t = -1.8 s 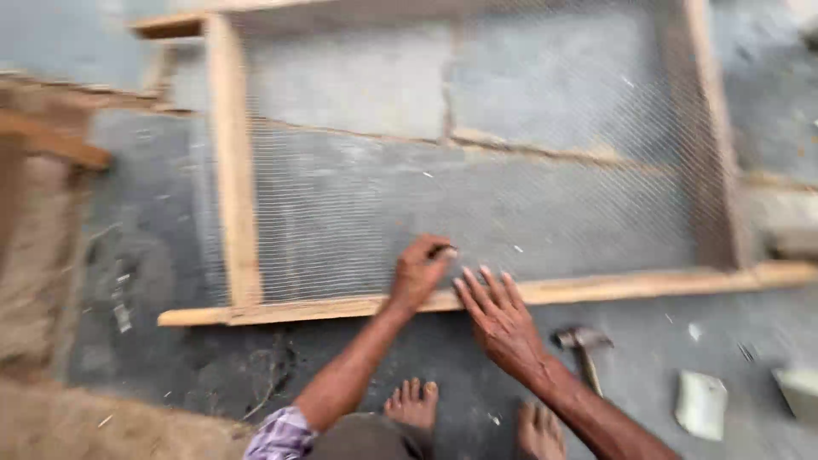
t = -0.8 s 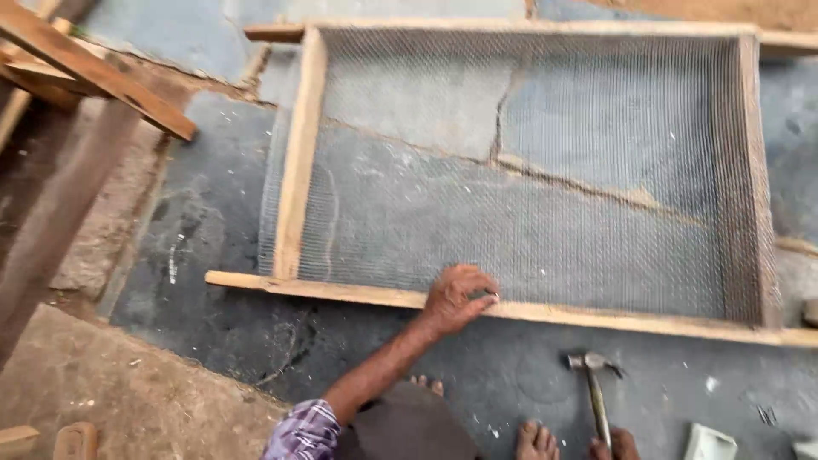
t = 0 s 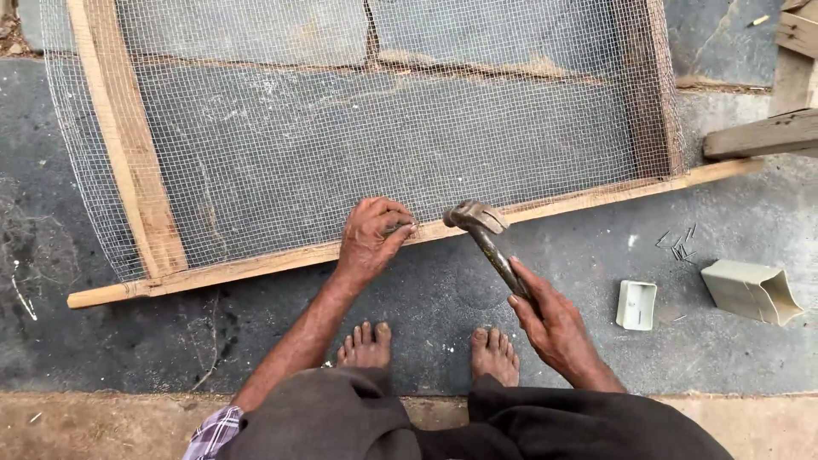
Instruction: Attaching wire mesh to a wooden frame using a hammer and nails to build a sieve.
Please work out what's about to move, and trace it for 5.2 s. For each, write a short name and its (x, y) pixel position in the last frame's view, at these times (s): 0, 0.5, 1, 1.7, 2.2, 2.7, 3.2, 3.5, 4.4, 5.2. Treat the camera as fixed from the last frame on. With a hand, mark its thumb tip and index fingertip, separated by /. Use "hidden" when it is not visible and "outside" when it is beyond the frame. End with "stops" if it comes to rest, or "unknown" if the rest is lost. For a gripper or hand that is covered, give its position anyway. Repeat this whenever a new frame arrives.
claw hammer: (493, 253) (454, 250) (469, 241) (463, 240) (448, 258) (473, 276) (540, 326) stops
left hand: (414, 229)/(412, 228) (414, 235)/(410, 229) (408, 236)/(405, 212) (391, 222)/(402, 196) (388, 226)/(401, 201) (378, 230)/(386, 205) (369, 220)/(372, 203) (335, 228)/(342, 215) (363, 265)/(348, 200) (369, 233)/(360, 205)
right hand: (512, 302)/(516, 260) (487, 298)/(478, 258) (495, 298)/(487, 255) (495, 293)/(486, 256) (485, 304)/(470, 263) (498, 316)/(493, 279) (641, 295)/(642, 288) (657, 268)/(665, 251) (655, 266)/(665, 257) (691, 249)/(695, 253)

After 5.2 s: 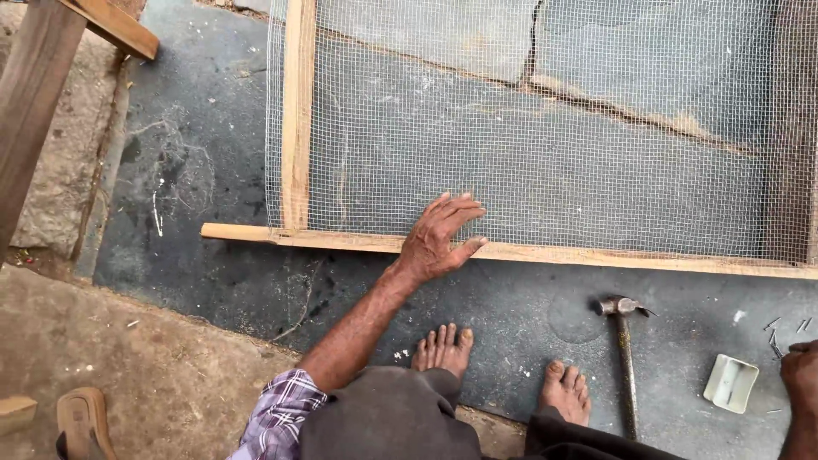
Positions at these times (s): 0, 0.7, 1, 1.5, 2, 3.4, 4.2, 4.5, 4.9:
claw hammer: (626, 358) (626, 358) (626, 358) (626, 358) (626, 358) (540, 241) (510, 237) (518, 230) (506, 230)
small metal nail: hidden (477, 232) (463, 229) (292, 136) (422, 148) (474, 218) hidden hidden hidden
left hand: (484, 243)/(481, 214) (474, 241)/(473, 228) (461, 229)/(460, 227) (299, 137)/(296, 140) (420, 153)/(417, 151) (471, 222)/(469, 215) (471, 243)/(470, 175) stops
right hand: (794, 353)/(797, 358) (484, 225)/(476, 231) (476, 232)/(462, 239) (474, 258)/(470, 209) (491, 260)/(490, 218) (553, 293)/(557, 247) (530, 291)/(523, 251) (534, 289)/(531, 248) (534, 286)/(521, 246)

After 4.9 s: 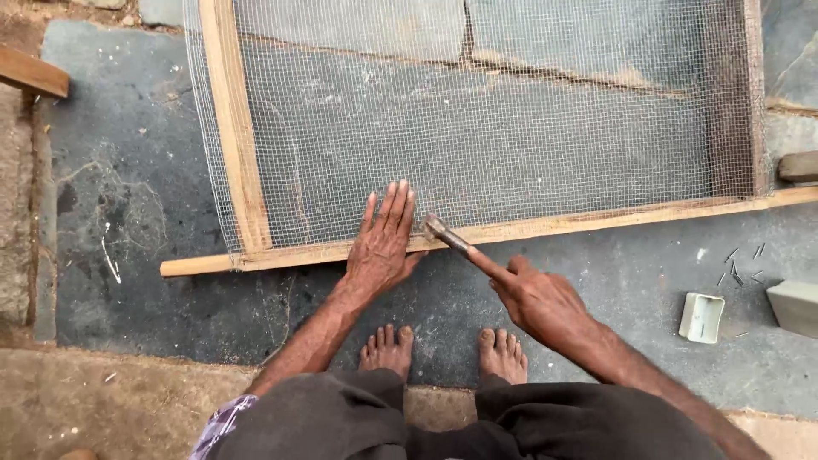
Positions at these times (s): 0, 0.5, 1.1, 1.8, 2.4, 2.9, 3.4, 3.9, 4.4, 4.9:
claw hammer: (458, 243) (465, 238) (456, 269) (555, 314) (555, 314) (555, 314) (555, 314) (546, 285) (547, 275) (418, 234)
small metal nail: hidden hidden hidden hidden hidden (585, 273) (466, 293) (369, 206) (380, 217) hidden
left hand: (426, 253)/(411, 195) (425, 257)/(409, 199) (427, 257)/(409, 196) (432, 283)/(428, 233) (443, 305)/(448, 263) (467, 315)/(476, 290) (460, 304)/(456, 300) (367, 212)/(365, 209) (376, 222)/(374, 218) (381, 233)/(379, 225)
right hand: (496, 290)/(475, 254) (504, 293)/(487, 249) (486, 308)/(480, 270) (758, 283)/(759, 279) (750, 257)/(769, 257) (593, 279)/(582, 265) (471, 298)/(463, 256) (545, 322)/(562, 302) (568, 317)/(574, 284) (462, 272)/(442, 235)

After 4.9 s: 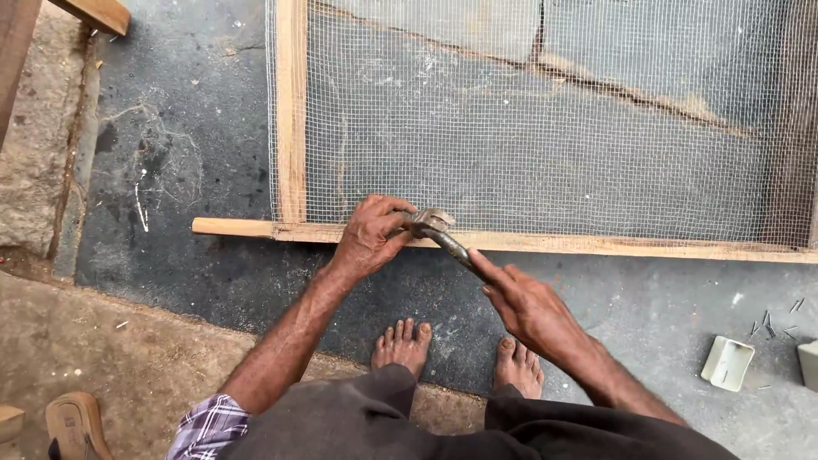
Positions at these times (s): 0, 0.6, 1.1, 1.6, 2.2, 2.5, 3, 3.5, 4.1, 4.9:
claw hammer: (455, 248) (452, 247) (456, 245) (447, 257) (530, 333) (539, 363) (539, 363) (539, 363) (543, 309) (520, 280)
small metal nail: hidden hidden hidden hidden hidden hidden hidden (492, 302) (387, 198) (360, 225)
left hand: (414, 237)/(414, 230) (394, 220)/(407, 197) (389, 217)/(405, 197) (387, 215)/(401, 198) (399, 231)/(407, 220) (434, 274)/(442, 265) (459, 298)/(464, 284) (485, 315)/(493, 302) (386, 202)/(389, 198) (356, 229)/(356, 225)
right hand: (490, 294)/(478, 252) (496, 290)/(484, 251) (495, 301)/(476, 264) (484, 300)/(475, 266) (565, 359)/(563, 351) (768, 370)/(771, 371) (754, 354)/(780, 361) (499, 303)/(498, 294) (525, 312)/(538, 301) (541, 330)/(546, 295)

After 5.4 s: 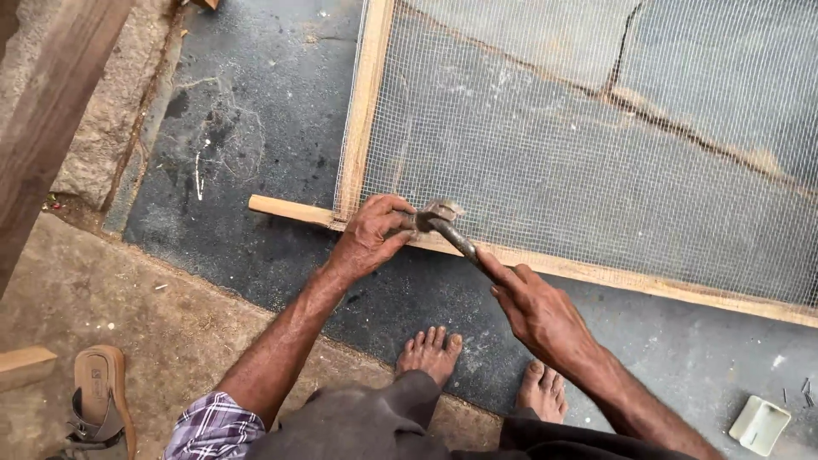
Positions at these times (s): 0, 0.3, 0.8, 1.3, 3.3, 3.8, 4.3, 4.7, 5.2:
claw hammer: (460, 241) (459, 236) (468, 234) (450, 245) (772, 459) stops
wooden sieve frame with wire mesh: (594, 121) (594, 121) (594, 121) (594, 121) (594, 121) (594, 121) (720, 107) (675, 135) (611, 138)
left hand: (413, 239)/(412, 232) (405, 235)/(409, 230) (365, 183)/(340, 182) (353, 176)/(339, 176) (448, 332)/(455, 302) (411, 337)/(412, 312) (406, 217)/(374, 185) (385, 289)/(350, 268) (336, 256)/(323, 230)
right hand: (498, 296)/(484, 254) (498, 293)/(484, 252) (500, 292)/(491, 252) (493, 294)/(471, 258) outside unknown

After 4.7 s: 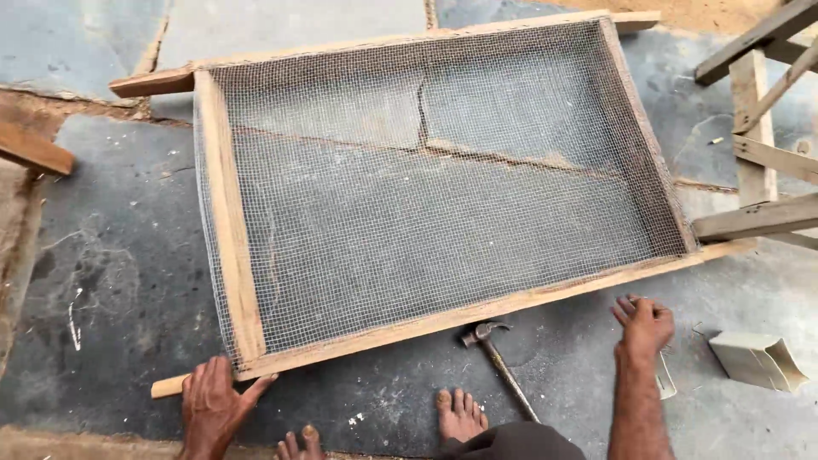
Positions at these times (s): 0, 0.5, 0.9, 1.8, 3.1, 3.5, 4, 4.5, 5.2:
claw hammer: (502, 367) (502, 367) (502, 367) (502, 367) (502, 367) (480, 371) (403, 352) (320, 365) (314, 369)
wooden sieve frame with wire mesh: (435, 179) (411, 191) (400, 164) (399, 163) (373, 211) stops
small metal nail: hidden hidden hidden hidden (338, 332) (354, 352) (355, 356) hidden hidden
left hand: (273, 378)/(232, 371) (228, 369)/(209, 349) (211, 301)/(211, 276) (323, 400)/(310, 376) (338, 342)/(336, 339) (354, 359)/(349, 356) (355, 361)/(351, 357) (352, 366)/(349, 359) (348, 380)/(334, 336)
right hand: (641, 301)/(644, 300) (613, 303)/(613, 304) (575, 271)/(571, 271) (661, 325)/(670, 326) (447, 367)/(444, 359) (518, 410)/(529, 390) (477, 392)/(471, 352) (433, 401)/(409, 364) (432, 397)/(410, 358)

